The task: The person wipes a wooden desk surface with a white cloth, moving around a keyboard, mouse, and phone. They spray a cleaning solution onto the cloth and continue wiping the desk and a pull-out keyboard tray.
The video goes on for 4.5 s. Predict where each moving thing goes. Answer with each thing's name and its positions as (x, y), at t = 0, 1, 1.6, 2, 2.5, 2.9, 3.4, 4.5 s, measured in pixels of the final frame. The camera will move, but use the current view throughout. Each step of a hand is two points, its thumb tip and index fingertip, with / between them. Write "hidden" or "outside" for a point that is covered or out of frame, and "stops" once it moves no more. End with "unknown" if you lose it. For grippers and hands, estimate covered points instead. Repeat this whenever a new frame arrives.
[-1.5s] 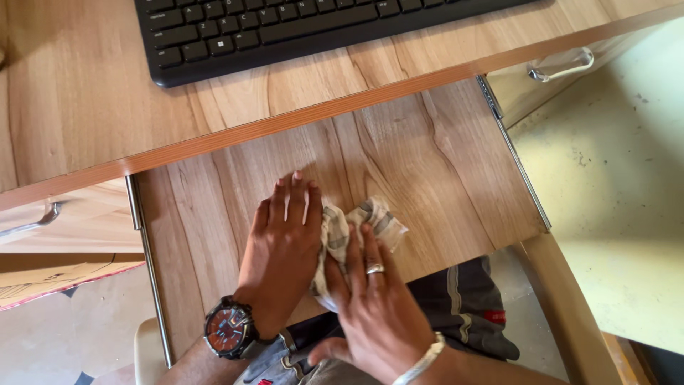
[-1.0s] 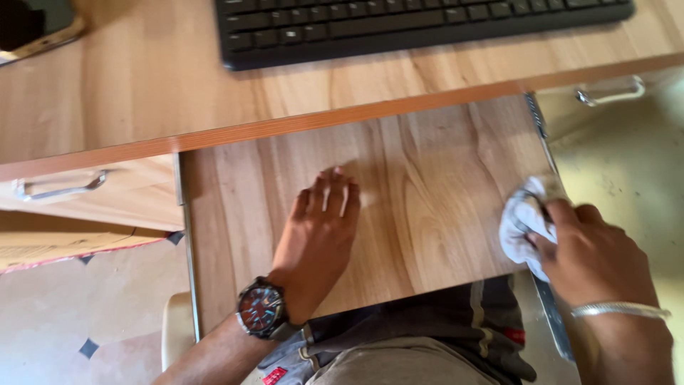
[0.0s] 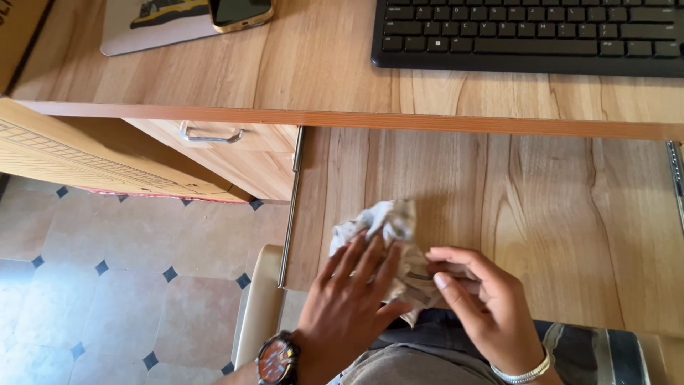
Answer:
white checked cloth: (385, 251) (381, 148) (318, 268) (341, 176) (401, 234) (388, 190) (464, 254) (569, 177)
left hand: (408, 302)/(392, 242) (371, 142)/(365, 117) (329, 301)/(327, 262) (348, 204)/(350, 171) (407, 279)/(420, 234) (392, 229)/(415, 192) (427, 210)/(448, 187) (432, 226)/(427, 174)
right hand: (439, 279)/(433, 256) (440, 279)/(429, 265) (440, 282)/(429, 266) (443, 279)/(430, 265) (453, 278)/(439, 259) (460, 282)/(446, 272) (521, 296)/(522, 283) (537, 188)/(565, 139)

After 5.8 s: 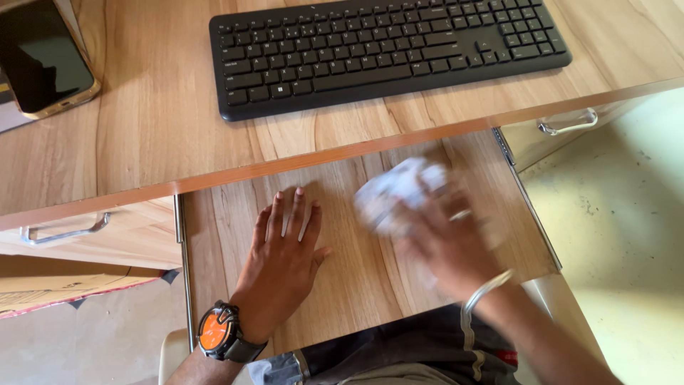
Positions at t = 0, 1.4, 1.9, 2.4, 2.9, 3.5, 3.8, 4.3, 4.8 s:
white checked cloth: (411, 203) (264, 307) (245, 234) (283, 312) (297, 205) (245, 253) (342, 201) (253, 217) (374, 251)
left hand: (329, 248)/(314, 202) (307, 331)/(293, 282) (272, 230)/(267, 189) (322, 328)/(316, 277) (324, 197)/(308, 158) (280, 257)/(269, 213) (369, 224)/(376, 180) (270, 243)/(286, 220) (360, 274)/(381, 260)
right hand: (402, 239)/(393, 199) (380, 261)/(373, 241) (383, 261)/(377, 244) (381, 260)/(377, 246) (381, 261)/(377, 246) (383, 263)/(377, 252) (401, 250)/(393, 241) (416, 253)/(408, 244) (411, 250)/(409, 238)

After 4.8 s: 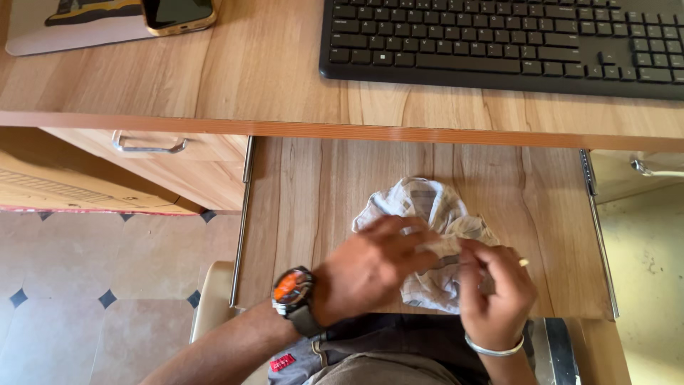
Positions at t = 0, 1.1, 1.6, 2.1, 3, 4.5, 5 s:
white checked cloth: (427, 241) (461, 220) (450, 257) (486, 175) (522, 254) (530, 206) (334, 179)
wooden pull-out keyboard tray: (419, 227) (419, 227) (419, 227) (419, 227) (419, 227) (419, 227) (419, 249)
left hand: (407, 259)/(433, 251) (400, 275)/(412, 264) (407, 260)/(405, 207) (406, 266)/(403, 204) (398, 265)/(392, 205) (419, 332)/(448, 273) (414, 311)/(440, 271)
right hand: (467, 250)/(467, 238) (441, 235)/(443, 201) (401, 275)/(422, 228) (448, 156)/(474, 148) (488, 286)/(513, 231) (475, 224)/(515, 164) (325, 215)/(323, 173)

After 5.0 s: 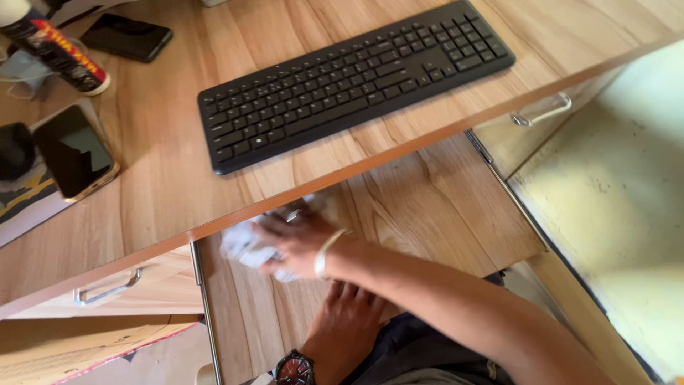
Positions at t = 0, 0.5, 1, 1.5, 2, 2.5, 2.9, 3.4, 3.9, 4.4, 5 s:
white checked cloth: (267, 237) (413, 246) (445, 26) (251, 78) (435, 17) (222, 87) (444, 5) (466, 22) (433, 16) (197, 240) (282, 184)
black keyboard: (358, 88) (358, 88) (358, 88) (358, 88) (358, 88) (358, 88) (358, 88) (360, 55) (342, 19) (353, 4) (353, 4)
wooden pull-out keyboard tray: (361, 262) (352, 235) (346, 216) (379, 241) stops
left hand: (383, 317)/(388, 272) (381, 304)/(369, 248) (342, 231)/(338, 207) (291, 145)/(235, 116) (287, 143)/(237, 110) (290, 152)/(209, 120) (292, 152)/(225, 108) (282, 132)/(194, 62) (291, 100)/(272, 62) (268, 231)/(211, 188) (335, 214)/(289, 161)
right hand: (270, 271)/(258, 236) (437, 261)/(400, 234) (438, 57)/(432, 15) (248, 111)/(201, 95) (414, 27)/(419, 4) (219, 127)/(200, 108) (456, 25)/outside (464, 75)/(467, 17) (422, 63)/(432, 23) (262, 267)/(218, 243) (498, 198)/(491, 172)

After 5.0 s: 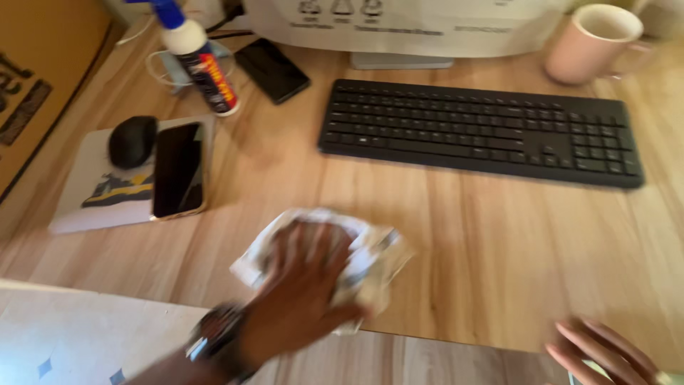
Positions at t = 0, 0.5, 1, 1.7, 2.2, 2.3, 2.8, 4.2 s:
white checked cloth: (326, 262) (578, 233) (642, 96) outside (636, 50) (643, 61) outside (429, 280)
left hand: (364, 315)/(341, 241) (600, 311)/(614, 232) (644, 272)/(651, 203) (667, 284)/outside (677, 263)/(671, 179) outside/(676, 166) (665, 252)/(661, 174) (324, 329)/(312, 289)
right hand: (551, 365)/(551, 333) (588, 273)/(606, 231) (602, 101)/(616, 81) (658, 313)/(674, 259) (614, 66)/(640, 43) (613, 76)/(637, 47) outside (429, 334)/(413, 276)

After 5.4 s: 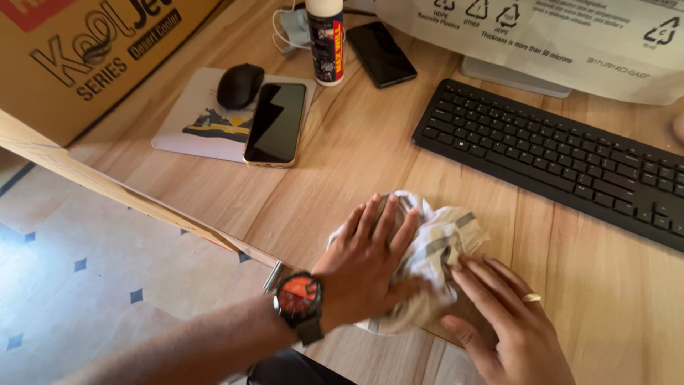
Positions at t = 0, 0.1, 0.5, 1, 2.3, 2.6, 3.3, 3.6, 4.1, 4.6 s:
white checked cloth: (422, 257) (404, 213) (388, 115) (361, 255) (383, 105) (382, 240) (407, 115) (413, 200) (364, 193) (265, 230)
left hand: (425, 280)/(412, 209) (407, 232)/(404, 177) (386, 121)/(380, 95) (360, 275)/(365, 226) (407, 110)/(399, 94) (384, 247)/(386, 207) (404, 120)/(404, 89) (403, 221)/(411, 178) (369, 215)/(361, 173) (265, 231)/(251, 202)
right hand: (446, 319)/(458, 266) (443, 315)/(461, 260) (458, 303)/(482, 250) (456, 296)/(481, 246) (469, 299)/(488, 257) (457, 308)/(479, 263) (453, 309)/(478, 267) (449, 311)/(473, 270) (450, 311)/(471, 271) (447, 309)/(468, 267)

